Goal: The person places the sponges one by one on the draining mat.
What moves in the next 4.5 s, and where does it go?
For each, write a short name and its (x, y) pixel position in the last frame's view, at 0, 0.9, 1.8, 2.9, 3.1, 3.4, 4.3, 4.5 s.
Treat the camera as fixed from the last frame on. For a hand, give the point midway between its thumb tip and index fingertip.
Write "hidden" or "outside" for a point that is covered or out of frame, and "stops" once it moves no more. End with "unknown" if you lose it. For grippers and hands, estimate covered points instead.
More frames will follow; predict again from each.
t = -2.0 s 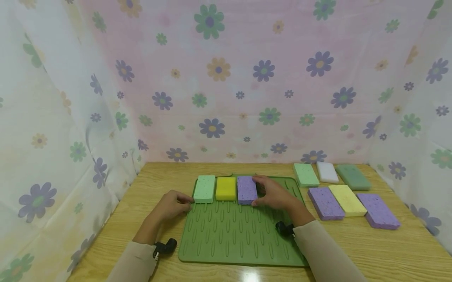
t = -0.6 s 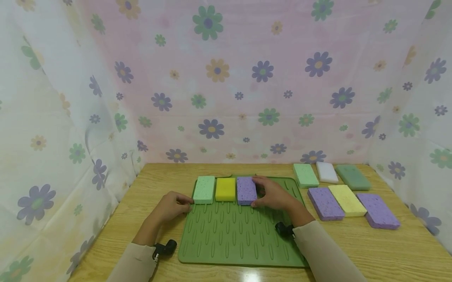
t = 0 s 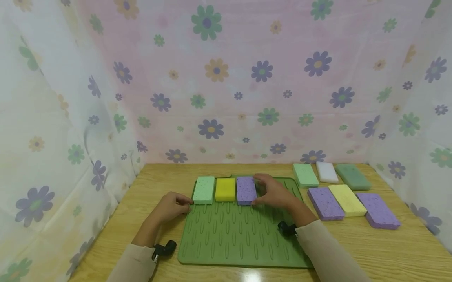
right hand: (257, 189) (283, 191) (337, 188) (371, 203) (372, 205) (372, 205) (376, 200) (375, 197)

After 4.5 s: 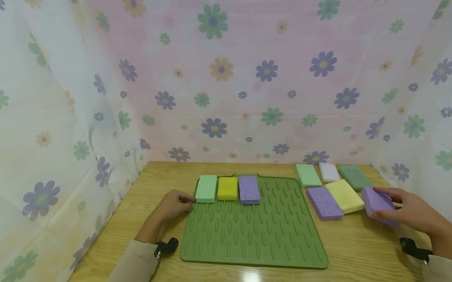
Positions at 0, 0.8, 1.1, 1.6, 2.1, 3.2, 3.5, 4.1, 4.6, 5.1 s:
purple sponge: (381, 206) (370, 197) (354, 192) (333, 187) (313, 186) (285, 190) (281, 190) (273, 191) stops
right hand: (378, 199) (366, 191) (358, 190) (337, 187) (318, 185) (290, 190) (285, 190) (277, 192) stops

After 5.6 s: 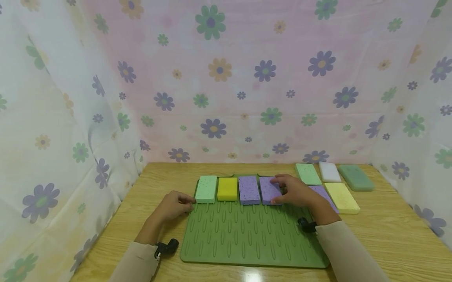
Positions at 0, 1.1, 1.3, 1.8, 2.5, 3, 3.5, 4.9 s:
right hand: (275, 191) (303, 189) (310, 190) (330, 189) (341, 194) (342, 198) (343, 199) (344, 193)

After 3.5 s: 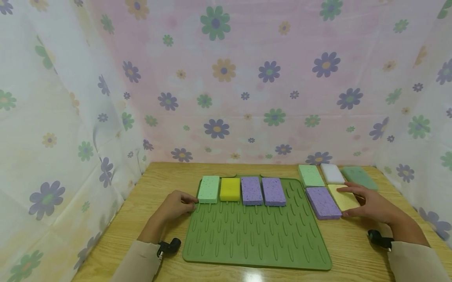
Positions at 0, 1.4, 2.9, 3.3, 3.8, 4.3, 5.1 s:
pale yellow sponge: (345, 199) (344, 193) (305, 185) (301, 186) (296, 190) stops
right hand: (347, 200) (347, 195) (309, 187) (304, 188) (299, 192) stops

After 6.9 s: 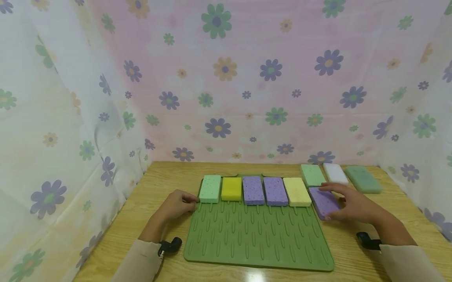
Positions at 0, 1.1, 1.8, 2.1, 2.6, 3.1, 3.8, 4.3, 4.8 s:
purple sponge: (326, 203) (326, 204) (326, 202) (326, 201) (313, 201) (296, 204) (265, 209) (243, 211) (223, 214)
right hand: (326, 203) (331, 205) (331, 202) (330, 201) (317, 203) (300, 205) (269, 209) (246, 212) (226, 215)

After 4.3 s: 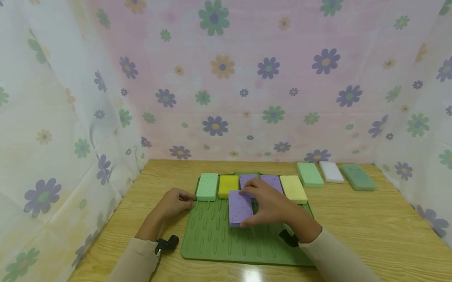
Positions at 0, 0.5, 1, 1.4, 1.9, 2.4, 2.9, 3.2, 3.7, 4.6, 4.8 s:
purple sponge: (240, 209) (221, 212) (206, 219) (202, 222) stops
right hand: (243, 210) (223, 213) (209, 219) (204, 222) (204, 223) (203, 223) (205, 219) (214, 213) (237, 197) (296, 166) (304, 168)

